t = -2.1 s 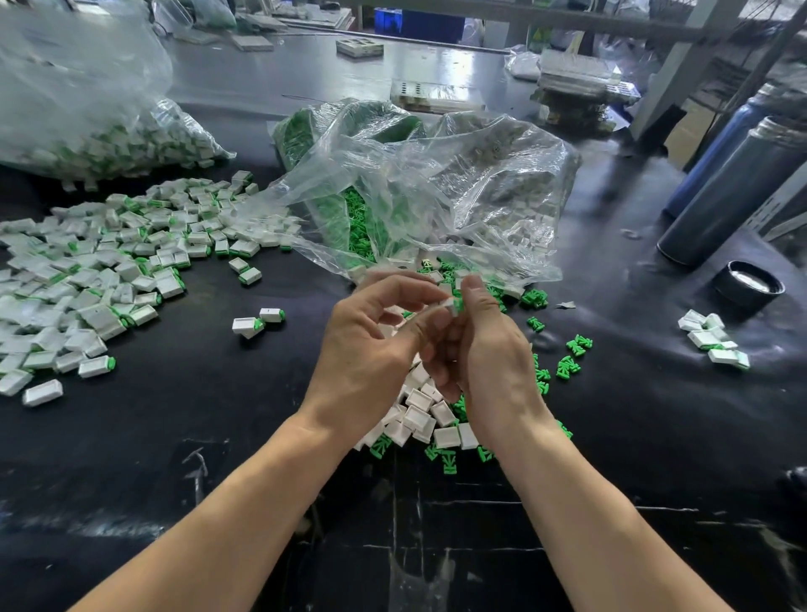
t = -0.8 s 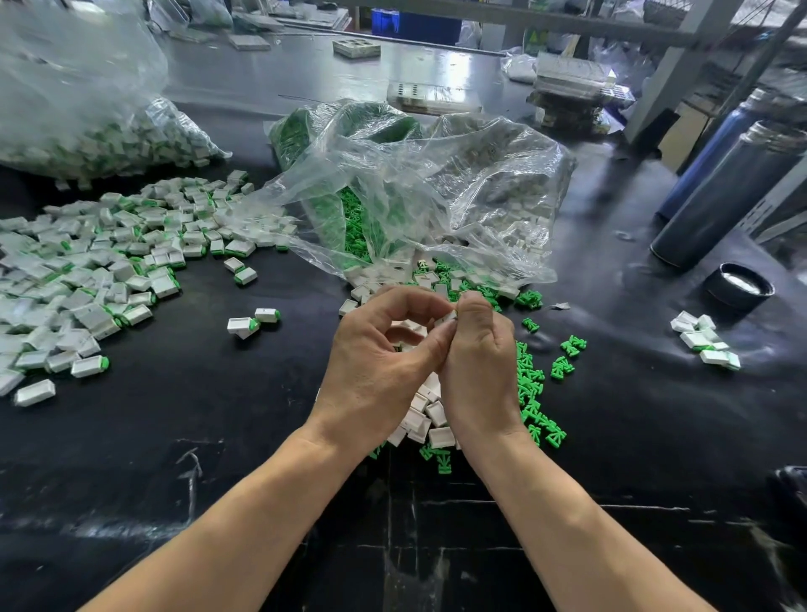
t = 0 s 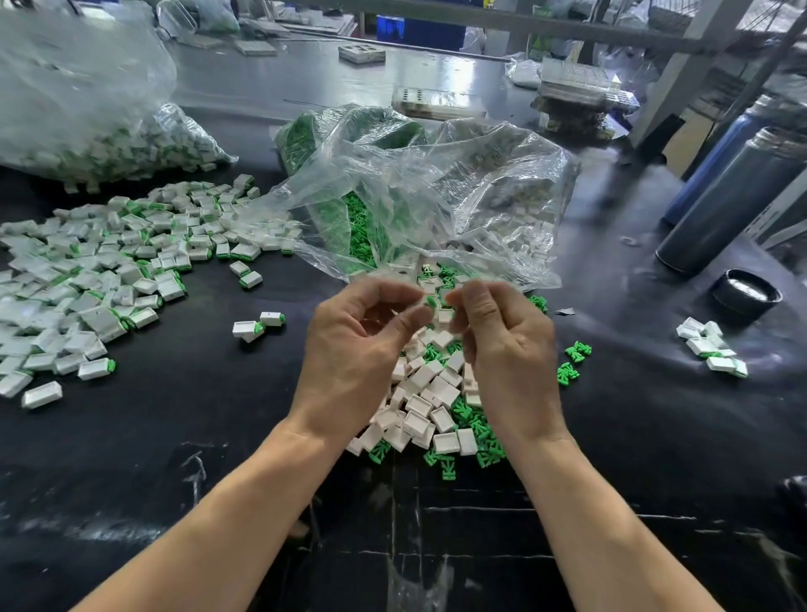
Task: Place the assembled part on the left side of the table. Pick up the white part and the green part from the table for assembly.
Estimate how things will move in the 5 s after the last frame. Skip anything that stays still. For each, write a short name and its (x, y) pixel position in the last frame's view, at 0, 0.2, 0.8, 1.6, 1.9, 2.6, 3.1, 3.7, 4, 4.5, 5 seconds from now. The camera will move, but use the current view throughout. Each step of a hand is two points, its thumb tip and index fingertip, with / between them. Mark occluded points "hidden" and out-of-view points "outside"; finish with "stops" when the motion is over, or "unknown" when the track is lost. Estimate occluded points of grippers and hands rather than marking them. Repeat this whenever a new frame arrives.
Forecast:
white and green assembled part: (424, 303) (396, 297) (328, 309) (256, 322) stops
white plastic housing: hidden hidden hidden hidden (383, 330) (410, 301) (410, 302) (419, 303) (417, 302) (421, 309) (414, 320)
green plastic clip: hidden hidden hidden hidden hidden (479, 302) (446, 300) (436, 301) (432, 301) (433, 308) (425, 318)
left hand: (431, 313)/(423, 298) (403, 309)/(404, 290) (265, 314)/(276, 304) (388, 328)/(391, 319) (389, 327)/(384, 323) (410, 311)/(410, 291) (410, 309)/(411, 289) (416, 303)/(418, 295) (418, 301)/(417, 295) (421, 313)/(419, 308) (411, 325)/(415, 314)
right hand: (469, 280)/(447, 302) (446, 301)/(448, 301) (511, 306)/(510, 315) (474, 334)/(482, 336) (466, 334)/(476, 341) (479, 305)/(479, 290) (447, 306)/(446, 297) (446, 305)/(447, 300) (438, 304)/(442, 302) (439, 310)/(439, 310) (426, 326)/(427, 325)

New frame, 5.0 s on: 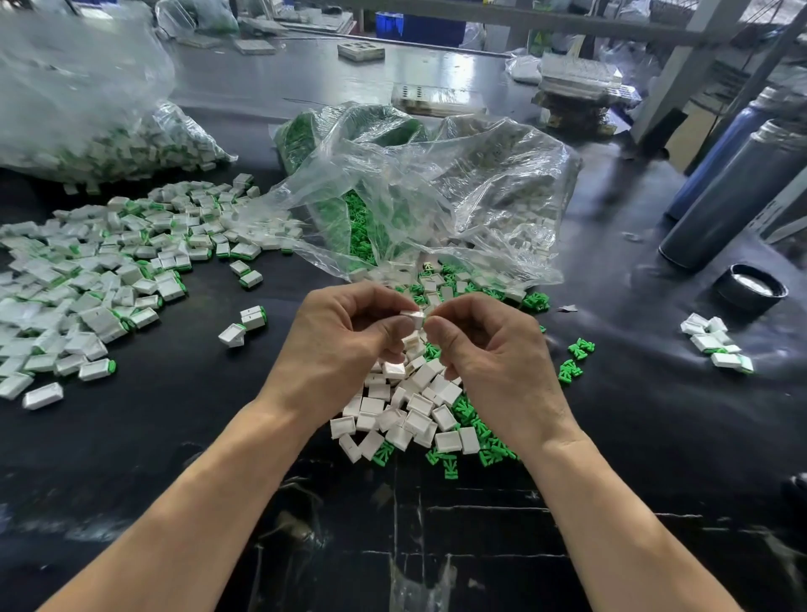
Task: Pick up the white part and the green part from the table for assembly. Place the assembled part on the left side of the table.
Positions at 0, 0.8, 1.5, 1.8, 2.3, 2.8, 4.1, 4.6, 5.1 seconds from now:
white plastic housing: (415, 318) (420, 319) (451, 317) (449, 322) (445, 322) (391, 295) (267, 316) stops
green plastic clip: (426, 315) (431, 318) (465, 316) (462, 319) hidden hidden hidden (280, 316) (280, 316)
white plastic housing: hidden hidden hidden hidden hidden hidden hidden (389, 323) (387, 296)
left hand: (412, 323)/(416, 312) (417, 325)/(422, 317) (455, 323)/(454, 315) (460, 332)/(456, 318) (456, 326)/(451, 322) (400, 304)/(396, 294) (390, 338)/(379, 338) (398, 324)/(394, 326) (392, 303)/(391, 287)
right hand: (427, 324)/(428, 323) (430, 329)/(427, 328) (472, 282)/(428, 328) (466, 291)/(417, 327) (465, 293)/(414, 323) (465, 284)/(454, 305) (478, 331)/(480, 339) (500, 327)/(503, 326) (503, 321)/(504, 321)

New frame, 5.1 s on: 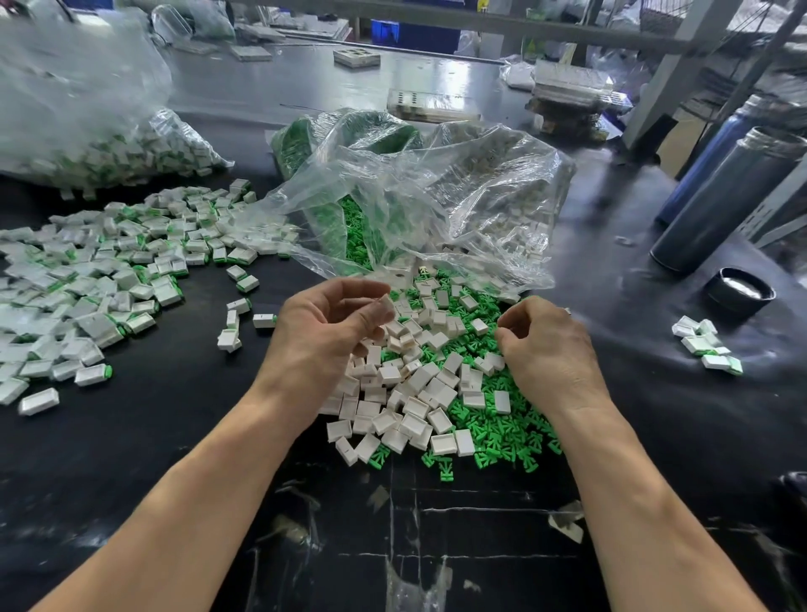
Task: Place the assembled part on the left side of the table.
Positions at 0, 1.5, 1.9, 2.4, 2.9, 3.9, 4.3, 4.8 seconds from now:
white plastic housing: (383, 300) (416, 319) stops
left hand: (388, 307)/(387, 291) (417, 326)/(420, 312) (419, 329)/(420, 315) (409, 327)/(417, 312) (404, 331)/(412, 323) (407, 325)/(413, 319) stops
right hand: (497, 324)/(498, 324) (432, 316)/(435, 309) (433, 311)/(439, 309) (424, 320)/(426, 321) (419, 329)/(418, 330) (423, 325)/(421, 325) stops

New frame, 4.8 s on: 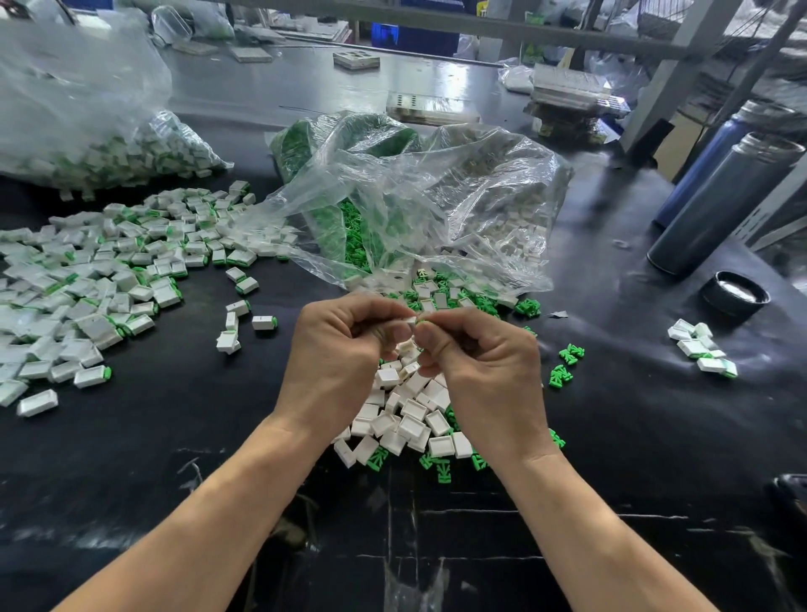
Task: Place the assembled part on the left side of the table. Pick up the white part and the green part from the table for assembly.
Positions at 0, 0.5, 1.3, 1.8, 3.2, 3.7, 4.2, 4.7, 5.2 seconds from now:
white plastic housing: (410, 322) (416, 327) (438, 316) (442, 324) (444, 325) (436, 319) hidden hidden hidden
green plastic clip: (419, 322) (424, 327) (450, 316) (454, 322) hidden (447, 316) hidden hidden hidden
left hand: (405, 329)/(415, 320) (407, 334)/(423, 323) (442, 321)/(441, 311) (454, 330)/(447, 320) (451, 333)/(447, 324) (445, 327)/(436, 316) (315, 311)/(314, 307) (261, 307)/(269, 293) (406, 346)/(409, 332)
right hand: (420, 329)/(415, 326) (427, 334)/(422, 333) (458, 277)/(420, 343) (456, 293)/(410, 316) (462, 301)/(415, 304) (468, 286)/(411, 341) (483, 303)/(480, 317) (490, 325)/(491, 334) (457, 337)/(464, 334)

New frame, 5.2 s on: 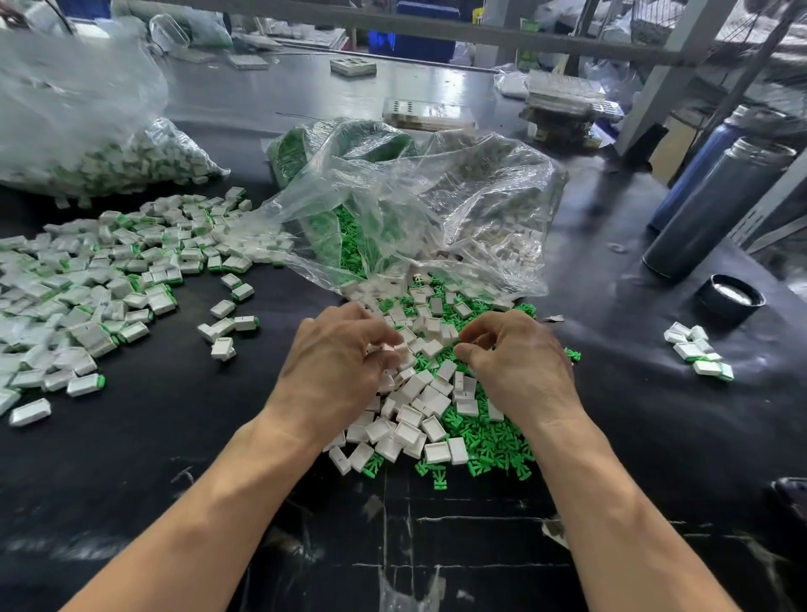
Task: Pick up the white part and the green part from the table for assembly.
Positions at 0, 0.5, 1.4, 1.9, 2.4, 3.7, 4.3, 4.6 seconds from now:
white plastic housing: hidden hidden (378, 319) (382, 313) (395, 317) (407, 330) stops
left hand: (402, 352)/(404, 338) (392, 335)/(393, 336) (372, 305)/(376, 304) (384, 323)/(383, 302) (400, 328)/(405, 309) (411, 336)/(414, 319) (410, 331)/(406, 316) (409, 337)/(410, 333)
right hand: (453, 342)/(460, 339) (463, 339)/(467, 337) (468, 326)/(471, 335) (479, 342)/(489, 341) (471, 337)/(475, 343) (425, 333)/(426, 332) (422, 333)/(421, 329) (420, 335)/(419, 332)

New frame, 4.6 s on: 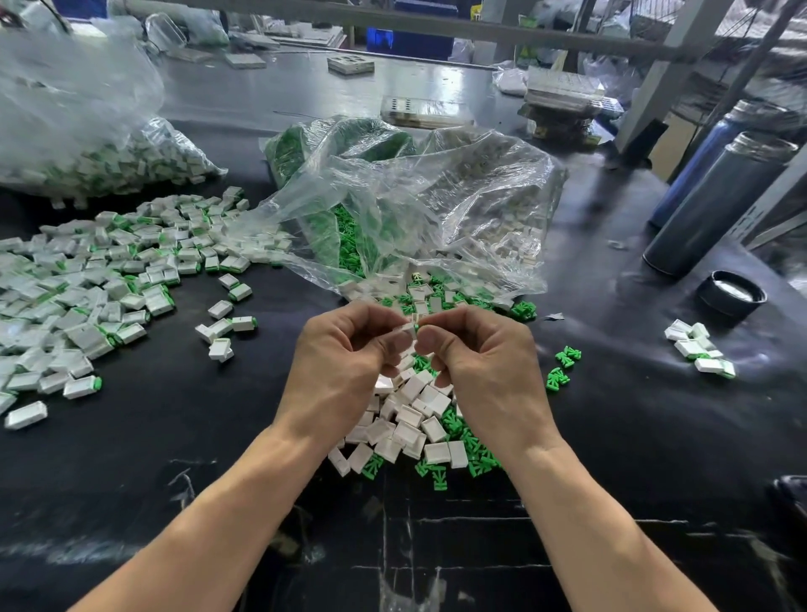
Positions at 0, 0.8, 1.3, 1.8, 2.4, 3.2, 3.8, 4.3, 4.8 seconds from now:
white plastic housing: (406, 327) (406, 334) (420, 325) (437, 330) (434, 329) (441, 326) (425, 317) (414, 319) (407, 321)
green plastic clip: (416, 329) (415, 333) (434, 321) (449, 326) (446, 327) (440, 321) (435, 316) (420, 316) (415, 320)
left hand: (407, 336)/(409, 332) (397, 344)/(412, 334) (424, 326)/(421, 325) (442, 336)/(441, 333) (441, 335)/(439, 330) (443, 334)/(441, 328) (432, 324)/(427, 320) (417, 327)/(414, 319) (408, 327)/(410, 318)
right hand: (419, 334)/(418, 331) (417, 341)/(413, 335) (477, 279)/(423, 334) (461, 302)/(415, 352) (451, 298)/(395, 312) (452, 310)/(404, 334) (474, 287)/(424, 341) (425, 313)/(421, 320) (434, 313)/(425, 321)

